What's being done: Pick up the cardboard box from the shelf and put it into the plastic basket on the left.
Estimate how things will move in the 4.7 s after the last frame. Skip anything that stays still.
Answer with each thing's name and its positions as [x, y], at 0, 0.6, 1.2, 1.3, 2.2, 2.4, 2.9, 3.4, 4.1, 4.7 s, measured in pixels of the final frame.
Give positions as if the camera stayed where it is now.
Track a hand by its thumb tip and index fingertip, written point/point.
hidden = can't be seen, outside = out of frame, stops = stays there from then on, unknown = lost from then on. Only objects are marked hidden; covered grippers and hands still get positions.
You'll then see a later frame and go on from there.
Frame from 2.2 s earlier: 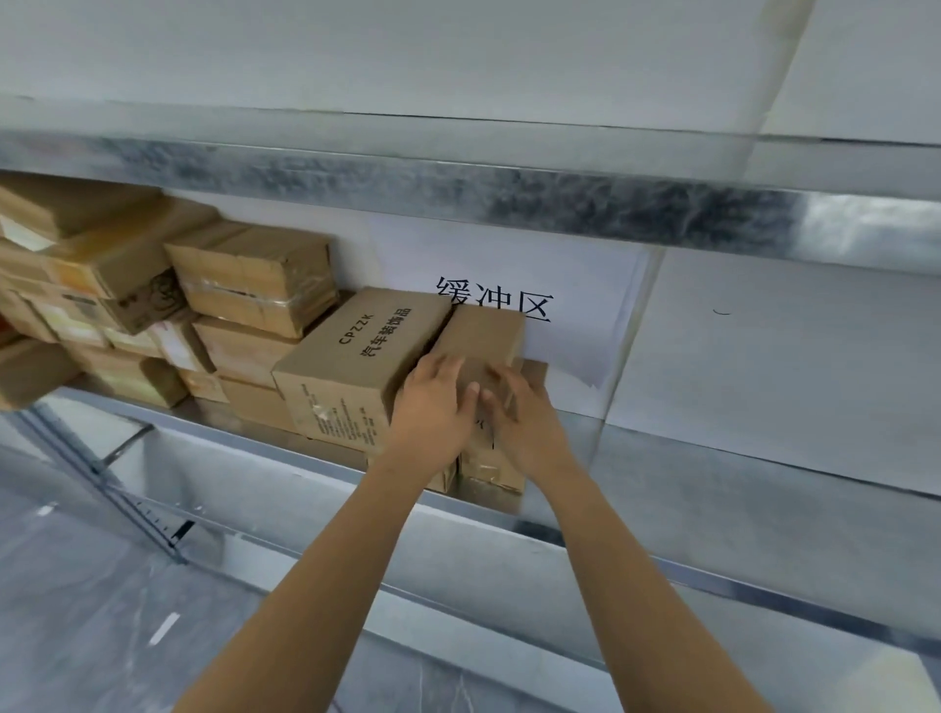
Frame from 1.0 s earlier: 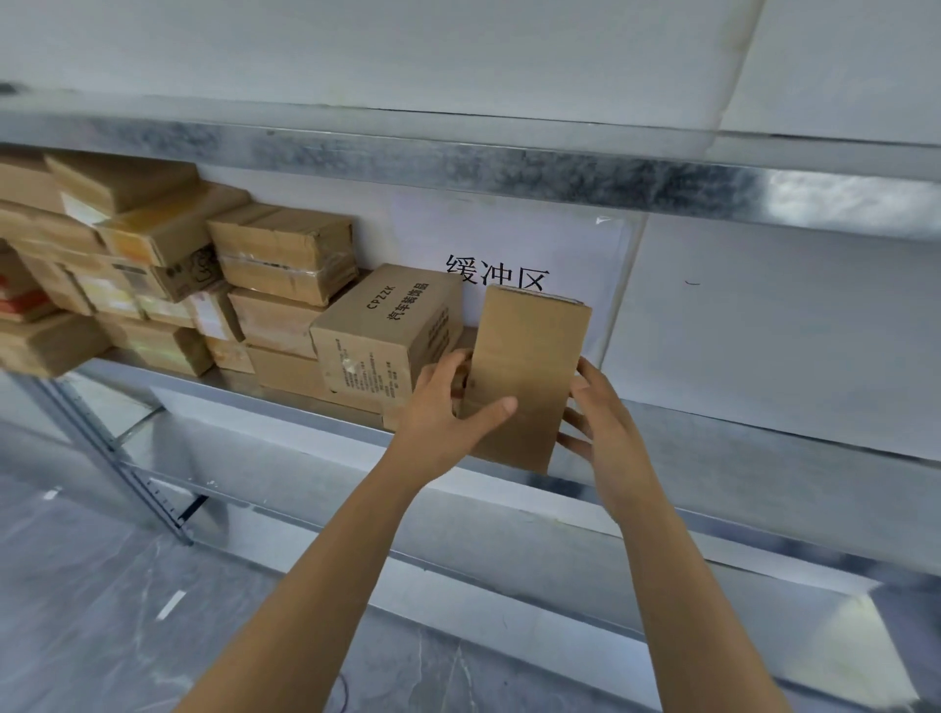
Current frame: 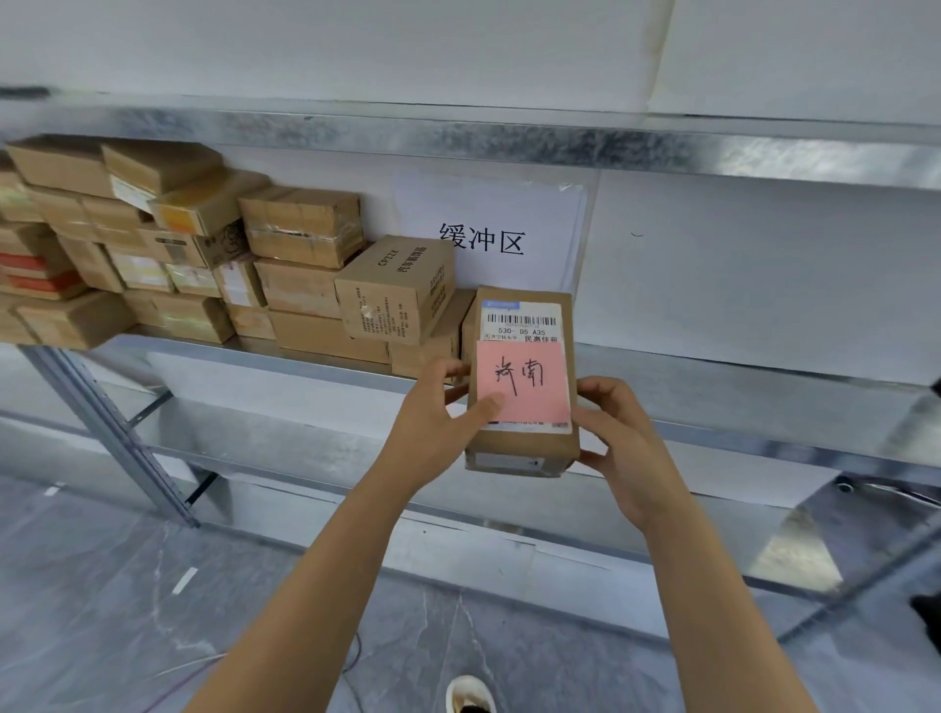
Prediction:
small cardboard box with pink note and number 4 sticker: [522, 381] [639, 423] outside outside outside outside outside outside outside outside
left hand: [495, 384]/[476, 362] [608, 431]/[596, 381] outside outside outside outside outside outside outside outside
right hand: [564, 406]/[565, 390] [693, 499]/[698, 402] outside outside outside outside outside outside outside outside

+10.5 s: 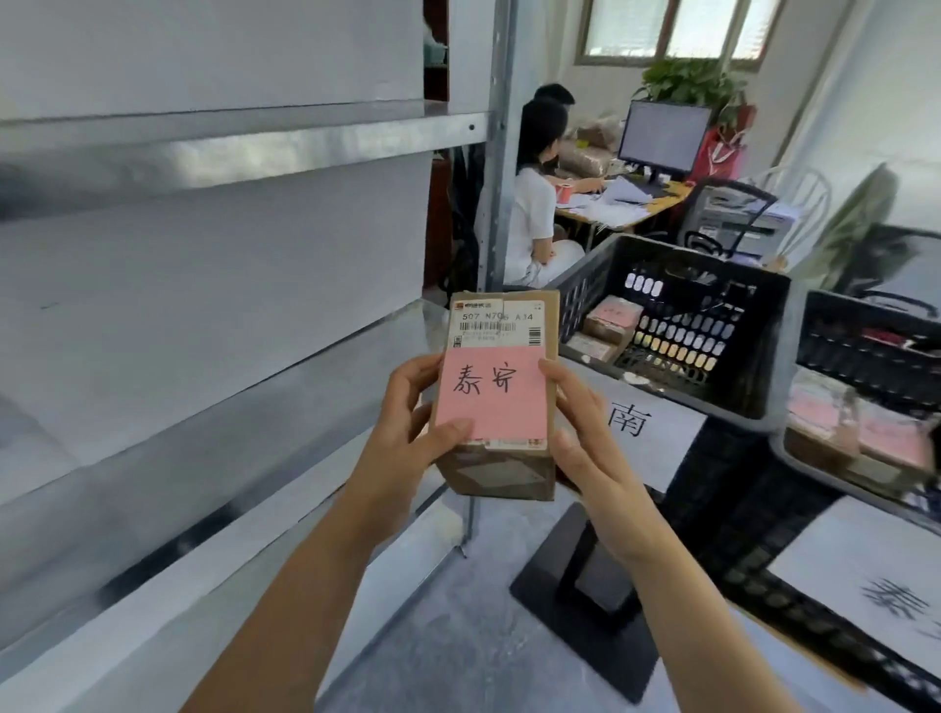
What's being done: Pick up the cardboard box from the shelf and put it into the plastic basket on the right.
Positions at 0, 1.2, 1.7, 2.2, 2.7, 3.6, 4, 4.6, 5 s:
small taped cardboard box with pink note: [498, 394] [892, 338] [890, 376] [815, 367] [818, 364] [822, 363] [822, 363] [822, 363] hidden
left hand: [481, 409]/[445, 353] [885, 329]/[869, 295] [852, 389]/[836, 340] [872, 384]/[834, 346] [870, 384]/[833, 350] [826, 386]/[814, 346] [725, 385]/[713, 341] [602, 456]/[562, 407] [386, 644]/[315, 586]
right hand: [544, 431]/[535, 359] outside [934, 374]/[925, 362] [847, 362]/[847, 356] [848, 361]/[860, 351] [838, 400]/[868, 367] [740, 392]/[780, 334] [623, 460]/[627, 374] [447, 647]/[418, 522]

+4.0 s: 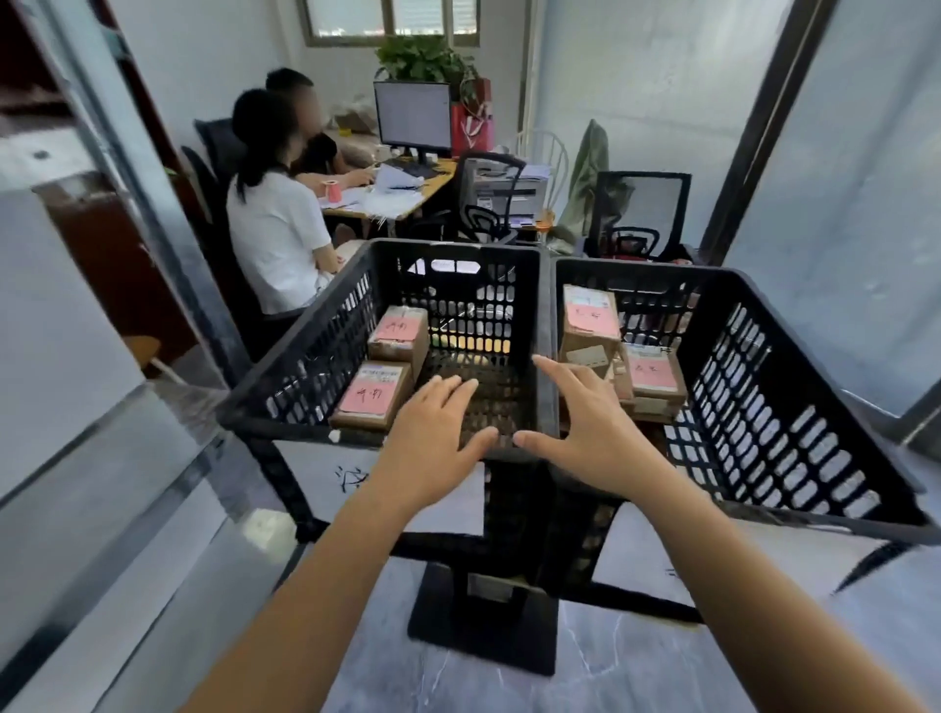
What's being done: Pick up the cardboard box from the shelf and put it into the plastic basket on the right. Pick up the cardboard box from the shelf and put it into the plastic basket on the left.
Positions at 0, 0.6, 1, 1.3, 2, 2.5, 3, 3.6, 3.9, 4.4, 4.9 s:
left hand: [495, 418]/[475, 365] [365, 594]/[304, 537] outside unknown
right hand: [507, 429]/[531, 345] [374, 617]/[356, 482] outside unknown

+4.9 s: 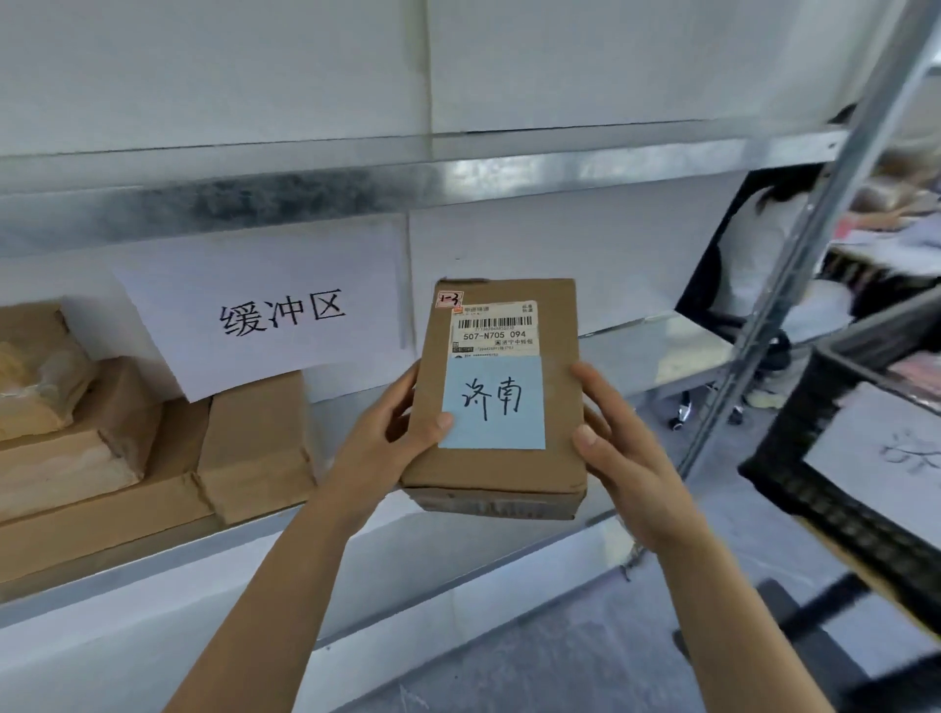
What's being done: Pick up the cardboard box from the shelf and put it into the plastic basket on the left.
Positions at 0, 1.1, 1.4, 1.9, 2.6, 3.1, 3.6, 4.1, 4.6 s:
CPZZK printed cardboard box with blue note: [497, 397] outside outside outside outside outside outside outside outside
left hand: [463, 407]/[442, 350] outside outside outside outside [932, 424]/outside [927, 427]/outside outside [929, 355]/[913, 329]
right hand: [573, 434]/[565, 363] outside outside outside outside outside outside outside [933, 352]/outside

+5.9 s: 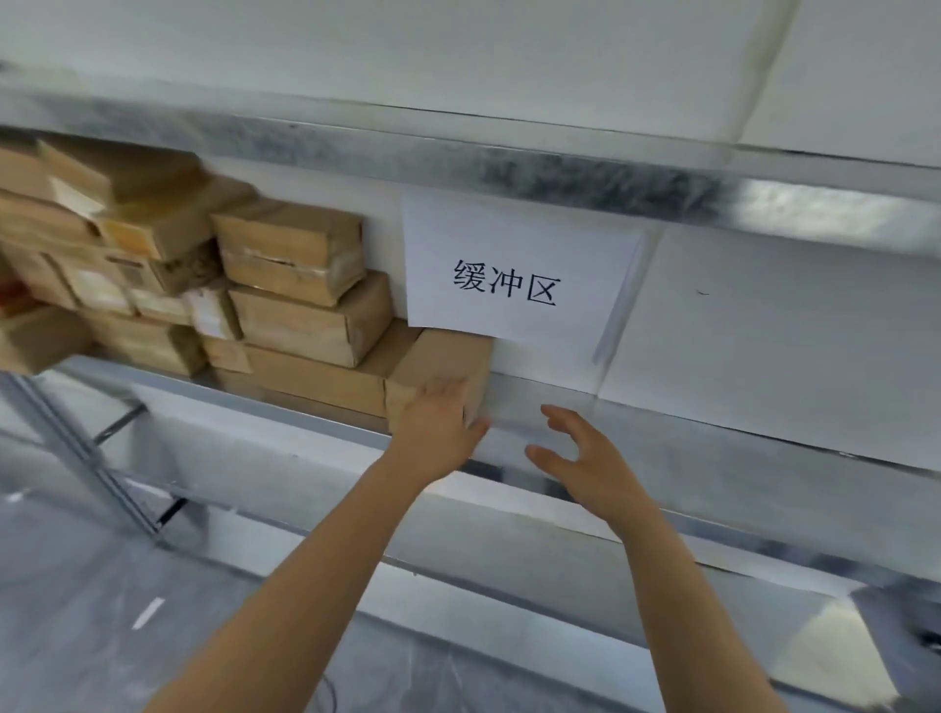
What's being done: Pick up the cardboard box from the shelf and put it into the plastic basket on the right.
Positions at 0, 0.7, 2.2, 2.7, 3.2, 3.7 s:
plain cardboard box with blue note: [440, 379] [434, 380] [474, 380] [474, 371] [645, 441] outside
left hand: [482, 416]/[466, 388] [432, 384]/[423, 363] [416, 333]/[434, 351] [446, 366]/[446, 345] [616, 433]/[621, 386] outside
right hand: [526, 441]/[539, 400] [453, 389]/[479, 376] [566, 373]/[528, 396] [513, 391]/[542, 365] [698, 492]/[758, 450] outside

